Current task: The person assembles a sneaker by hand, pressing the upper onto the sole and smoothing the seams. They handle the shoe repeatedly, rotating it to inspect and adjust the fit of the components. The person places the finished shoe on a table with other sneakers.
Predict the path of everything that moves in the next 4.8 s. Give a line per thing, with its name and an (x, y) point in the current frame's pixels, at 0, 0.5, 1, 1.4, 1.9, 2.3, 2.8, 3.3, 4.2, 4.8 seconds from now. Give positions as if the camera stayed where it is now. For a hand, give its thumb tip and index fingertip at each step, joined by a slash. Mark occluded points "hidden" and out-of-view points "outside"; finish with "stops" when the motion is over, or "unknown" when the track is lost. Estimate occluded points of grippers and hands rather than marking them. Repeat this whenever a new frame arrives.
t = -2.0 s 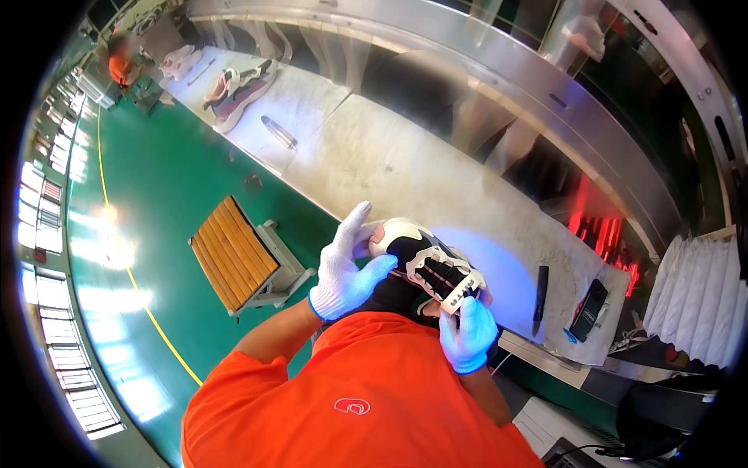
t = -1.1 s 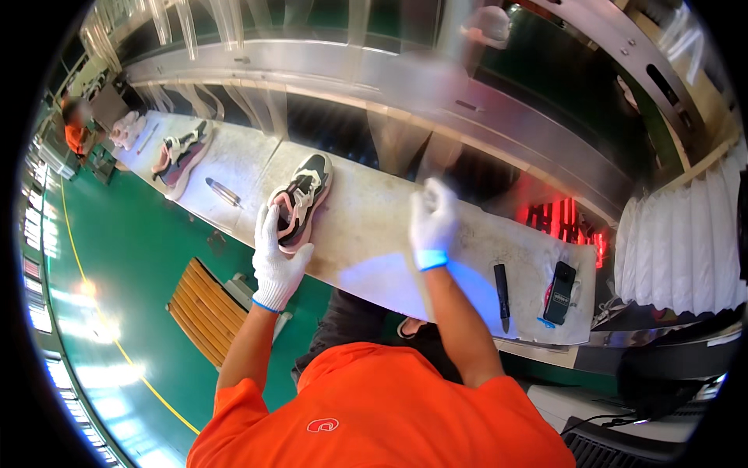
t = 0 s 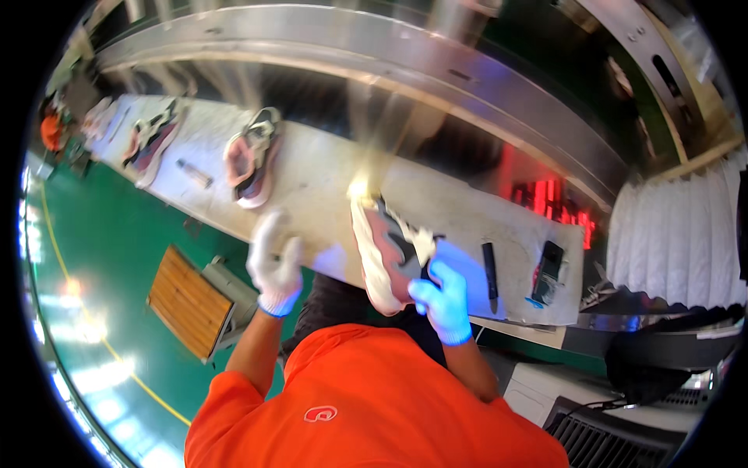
black, white and pink sneaker: (254, 157) (254, 157) (254, 157) (252, 145) (249, 143) (251, 155) (260, 161) (257, 162) (346, 329) (350, 330)
black, white and pink sneaker: (390, 252) (372, 287) (365, 273) (306, 147) (293, 149) (292, 155) stops
left hand: (293, 241)/(275, 215) (312, 283)/(324, 238) (342, 259)/(322, 223) (285, 208)/(267, 170) (294, 184)/(272, 157) (242, 169)/(220, 151) (250, 150)/(259, 131) (253, 145)/(255, 137) (323, 358)/(321, 348) (333, 345)/(327, 330)
right hand: (411, 284)/(425, 285) (391, 337)/(397, 332) (385, 320)/(393, 320) (305, 189)/(305, 172) (359, 216)/(371, 186) (358, 212)/(366, 188) (356, 217)/(363, 198) (345, 222)/(350, 208) (362, 324)/(345, 276) (371, 319)/(356, 276)

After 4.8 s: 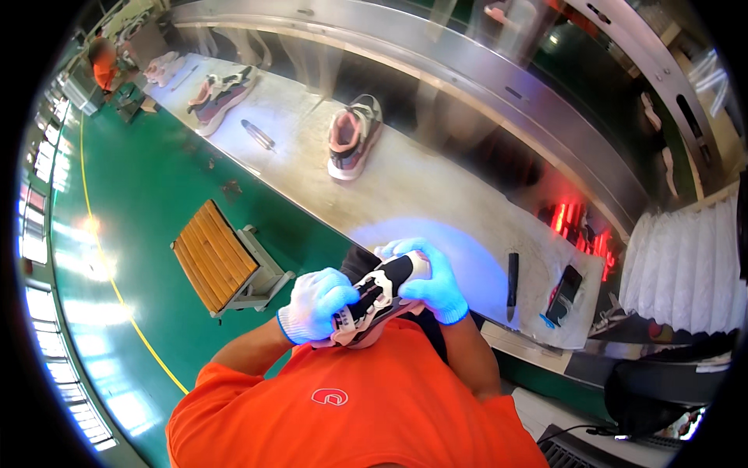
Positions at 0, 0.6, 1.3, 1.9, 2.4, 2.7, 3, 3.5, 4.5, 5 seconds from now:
black, white and pink sneaker: (376, 298) (290, 142) (297, 108) stops
sneaker upper on a green last: hidden hidden hidden hidden hidden (432, 152) (408, 252) (403, 269) (401, 259) (473, 271)
white and pink sole: (524, 18) (524, 18) (524, 18) (524, 18) (524, 18) (524, 18) (524, 18) (512, 110) (461, 277) (469, 332)
left hand: (355, 312)/(355, 293) (277, 134)/(282, 125) (285, 95)/(294, 74) (466, 160)/(464, 126) (453, 105)/(446, 104) (423, 140)/(434, 145) (397, 291)/(413, 279) (391, 301)/(402, 290) (380, 293)/(397, 284) (466, 298)/(475, 257)
right hand: (399, 291)/(393, 251) (393, 221)/(414, 191) (353, 185)/(372, 153) (514, 288)/(524, 277) (518, 281)/(531, 274) (522, 282)/(534, 275) (561, 133)/(578, 119) (502, 15)/(522, 16) (441, 318)/(453, 303) (482, 328)/(496, 303)

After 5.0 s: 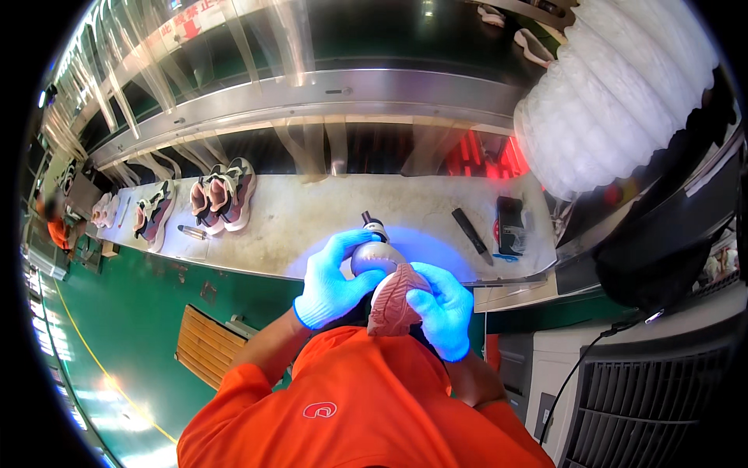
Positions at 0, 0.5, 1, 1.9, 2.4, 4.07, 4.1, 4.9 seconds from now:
sneaker upper on a green last: (374, 248) (390, 254) (384, 265) (385, 265) (386, 258) (378, 257) stops
white and pink sole: (395, 301) (405, 306) (390, 314) (393, 313) (384, 309) (349, 294) (348, 294) (345, 281)
left hand: (383, 274)/(368, 236) (389, 300)/(390, 286) (391, 324)/(374, 309) (390, 314)/(369, 296) (368, 301)/(380, 284) (362, 306)/(357, 279) (361, 305)/(356, 280) (352, 287)/(345, 259)
right hand: (409, 292)/(413, 265) (418, 301)/(418, 279) (390, 322)/(396, 306) (392, 315)/(411, 300) (370, 314)/(396, 275) (337, 305)/(370, 274) (336, 305)/(370, 274) (343, 311)/(370, 279)

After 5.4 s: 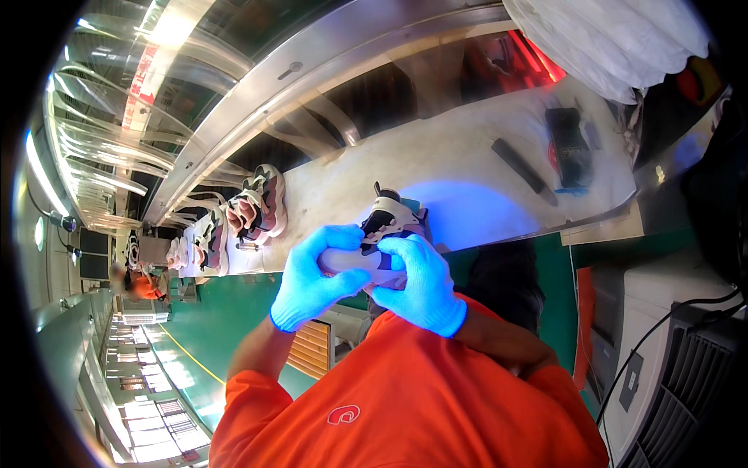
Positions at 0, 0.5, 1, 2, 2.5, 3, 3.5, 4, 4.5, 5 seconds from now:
sneaker upper on a green last: (386, 230) (386, 229) (387, 229) (382, 224) (384, 227) (384, 225) (385, 224) (384, 221) (434, 209) (413, 219)
white and pink sole: (362, 268) (368, 261) (365, 263) (357, 258) (368, 262) (370, 260) (369, 258) (376, 249) (470, 215) (445, 209)
left hand: (368, 281)/(357, 244) (373, 274)/(351, 239) (368, 275)/(347, 243) (361, 271)/(343, 240) (358, 268)/(341, 236) (361, 270)/(340, 238) (363, 268)/(342, 236) (368, 259)/(350, 231) (429, 297)/(415, 267) (431, 280)/(412, 264)
right hand: (369, 286)/(383, 244) (373, 285)/(395, 248) (378, 283)/(400, 259) (380, 280)/(388, 250) (391, 279)/(413, 260) (393, 272)/(411, 249) (397, 275)/(410, 251) (403, 270)/(409, 233) (470, 250)/(465, 242) (462, 239)/(455, 245)

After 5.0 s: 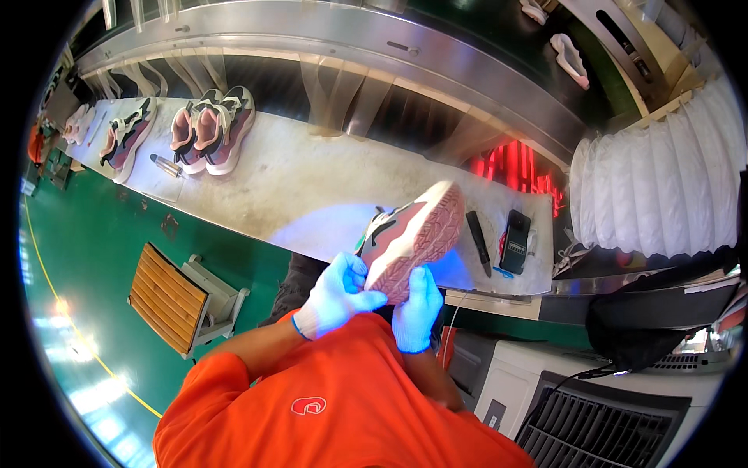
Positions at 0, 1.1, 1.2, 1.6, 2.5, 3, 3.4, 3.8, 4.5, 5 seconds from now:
sneaker upper on a green last: (383, 236) (359, 240) (354, 235) (377, 261) (346, 258) (363, 262) (360, 259) (369, 259) (371, 269) (344, 231)
white and pink sole: (418, 243) (374, 275) (363, 268) (391, 303) (344, 318) (382, 315) (378, 313) (389, 319) (380, 310) (359, 273)
left hand: (383, 298)/(365, 276) (353, 323)/(347, 301) (363, 314)/(357, 293) (369, 319)/(353, 296) (358, 341)/(337, 321) (377, 324)/(366, 309) (370, 325)/(356, 314) (386, 333)/(375, 307) (377, 322)/(357, 274) (348, 281)/(344, 258)
right hand: (419, 273)/(407, 275) (371, 305)/(385, 269) (366, 306)/(381, 271) (402, 340)/(421, 266) (338, 329)/(357, 283) (363, 336)/(391, 281) (354, 332)/(377, 281) (371, 333)/(386, 292) (387, 315)/(405, 287) (366, 288)/(378, 244)

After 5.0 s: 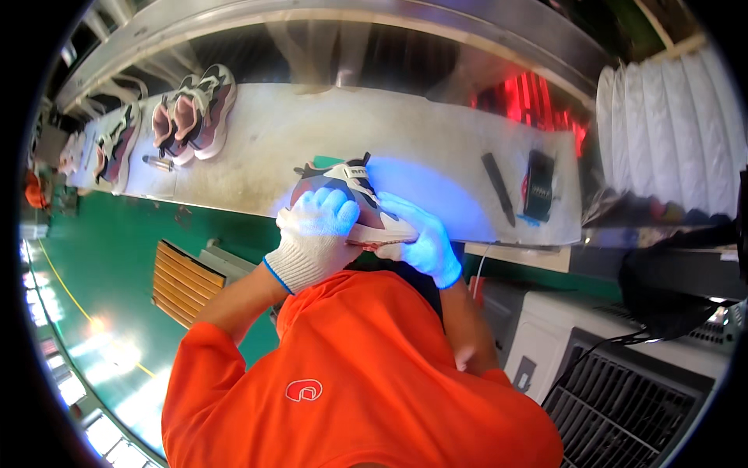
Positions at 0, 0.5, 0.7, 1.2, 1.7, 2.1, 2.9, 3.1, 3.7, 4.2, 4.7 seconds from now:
sneaker upper on a green last: (346, 193) (344, 192) (344, 192) (347, 190) (345, 188) (345, 180) (391, 163) (403, 155) (431, 158) (442, 179) (450, 183)
white and pink sole: (368, 236) (362, 233) (359, 233) (358, 227) (363, 229) (364, 223) (428, 168) (436, 158) (465, 163) (475, 185) (480, 188)
left hand: (356, 246)/(347, 223) (355, 244)/(346, 224) (353, 244)/(343, 221) (358, 237)/(350, 201) (368, 233)/(356, 200) (360, 235)/(360, 194) (379, 205)/(388, 146) (398, 186)/(391, 135) (425, 183)/(411, 134) (428, 212)/(421, 151) (435, 211)/(430, 160)
right hand: (378, 251)/(386, 201) (377, 255)/(376, 217) (375, 249)/(378, 204) (378, 238)/(389, 189) (370, 226)/(375, 205) (367, 200)/(383, 186) (452, 136)/(417, 128) (460, 152)/(427, 141) (465, 180)/(459, 121) (494, 211)/(478, 133) (496, 216)/(482, 143)

